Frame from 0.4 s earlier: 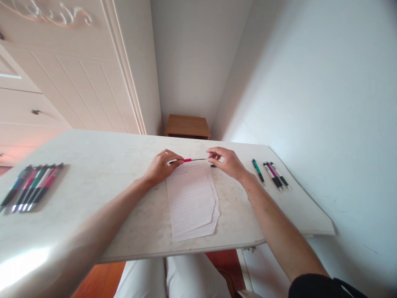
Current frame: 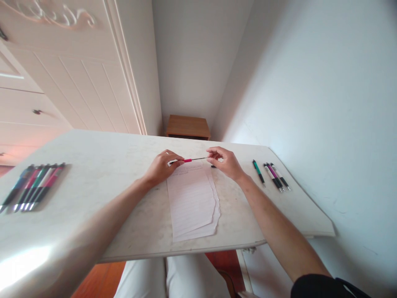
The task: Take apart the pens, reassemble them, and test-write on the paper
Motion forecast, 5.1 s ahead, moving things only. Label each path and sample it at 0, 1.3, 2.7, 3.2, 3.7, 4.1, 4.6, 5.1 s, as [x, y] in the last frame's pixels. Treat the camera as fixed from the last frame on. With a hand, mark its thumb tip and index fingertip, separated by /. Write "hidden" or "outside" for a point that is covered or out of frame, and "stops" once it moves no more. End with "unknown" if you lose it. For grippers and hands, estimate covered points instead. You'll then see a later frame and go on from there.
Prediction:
black pen grip: [213, 166] hidden [212, 161] [210, 162] [200, 165] [198, 164] stops
right hand: [208, 159]/[206, 152] [203, 164]/[200, 154] [217, 162]/[217, 162] [215, 163]/[215, 163] [205, 166]/[204, 165] [203, 165]/[200, 165] [201, 165]/[198, 165] [200, 163]/[196, 163]

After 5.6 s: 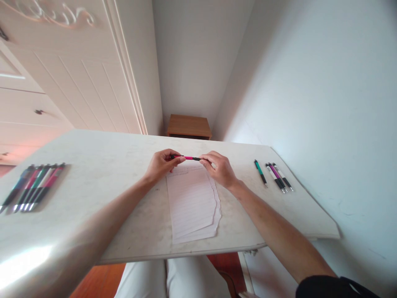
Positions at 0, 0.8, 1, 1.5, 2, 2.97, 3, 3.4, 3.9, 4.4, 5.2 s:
left hand: [186, 157]/[182, 157] [182, 156]/[181, 151] [184, 157]/[182, 154] [182, 158]/[183, 157] [182, 152]/[179, 162] [183, 155]/[181, 153] [184, 156]/[181, 151] [181, 151]/[180, 161] [180, 149]/[181, 160] [183, 155]/[181, 150] [178, 149]/[174, 165]

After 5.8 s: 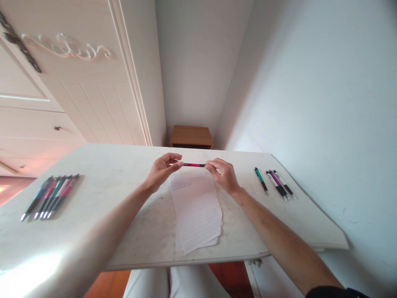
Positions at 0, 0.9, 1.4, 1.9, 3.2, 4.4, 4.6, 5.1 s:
left hand: [183, 163]/[181, 158] [181, 158]/[184, 171] [188, 168]/[185, 176] [184, 167]/[187, 167] [180, 164]/[181, 163] stops
right hand: [206, 165]/[203, 167] [207, 166]/[203, 165] [208, 165]/[204, 166] [205, 165]/[205, 170] [216, 167]/[213, 167] [206, 168]/[206, 166] stops

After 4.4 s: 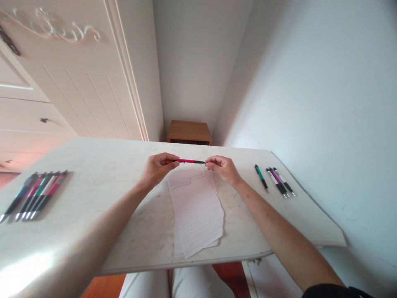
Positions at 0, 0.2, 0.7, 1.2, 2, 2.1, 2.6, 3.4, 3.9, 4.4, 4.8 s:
left hand: [181, 163]/[179, 159] [182, 164]/[180, 159] [180, 159]/[177, 157] [178, 153]/[175, 171] [181, 156]/[178, 170] [179, 155]/[176, 172] [184, 164]/[183, 160] [184, 162]/[181, 156] [181, 155]/[175, 170] [180, 154]/[181, 157] [182, 160]/[181, 164]

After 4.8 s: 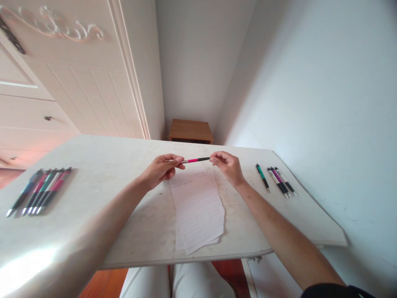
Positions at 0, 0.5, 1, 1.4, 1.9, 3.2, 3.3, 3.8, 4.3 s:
pink retractable pen: [192, 161] [193, 161] [193, 161] [193, 162] [194, 160] [194, 162] [194, 161] [193, 163] [195, 176]
black pen grip: [203, 159] [204, 158] [204, 158] [204, 159] [205, 157] [204, 161] [205, 161] [203, 165] [204, 192]
left hand: [184, 158]/[183, 162] [182, 154]/[184, 161] [186, 163]/[184, 159] [186, 159]/[185, 169] [187, 165]/[187, 162] [184, 161]/[185, 164] [184, 162]/[186, 162] [185, 161]/[183, 158] [194, 166]/[188, 158]
right hand: [211, 158]/[211, 159] [212, 157]/[211, 158] [212, 158]/[211, 158] [212, 157]/[211, 158] [213, 156]/[212, 156] [211, 159]/[209, 163] [211, 159]/[210, 163] [203, 166]/[201, 166] [195, 181]/[187, 169]

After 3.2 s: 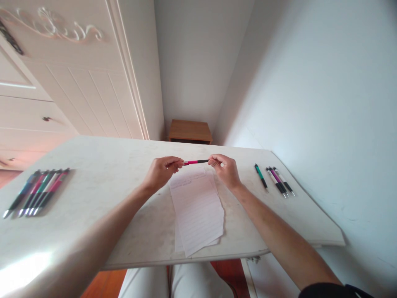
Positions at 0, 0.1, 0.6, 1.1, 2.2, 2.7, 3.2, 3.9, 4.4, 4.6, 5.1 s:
pink retractable pen: [192, 162] [193, 161] [192, 163] [193, 176] [205, 167] [210, 169] [209, 169] [210, 171] [213, 168] stops
black pen grip: [203, 161] [203, 161] [201, 165] [202, 192] [203, 184] [202, 188] [202, 189] [203, 190] [204, 183] stops
left hand: [182, 161]/[184, 164] [182, 162]/[184, 162] [183, 161]/[182, 158] [192, 166]/[186, 158] [184, 166]/[184, 167] [185, 168]/[186, 170] stops
right hand: [209, 159]/[208, 163] [209, 159]/[208, 164] [201, 167]/[200, 166] [193, 181]/[185, 169] [204, 173]/[199, 162] [216, 152]/[212, 171] [218, 150]/[209, 169] [214, 154]/[200, 161] [219, 152]/[204, 157] stops

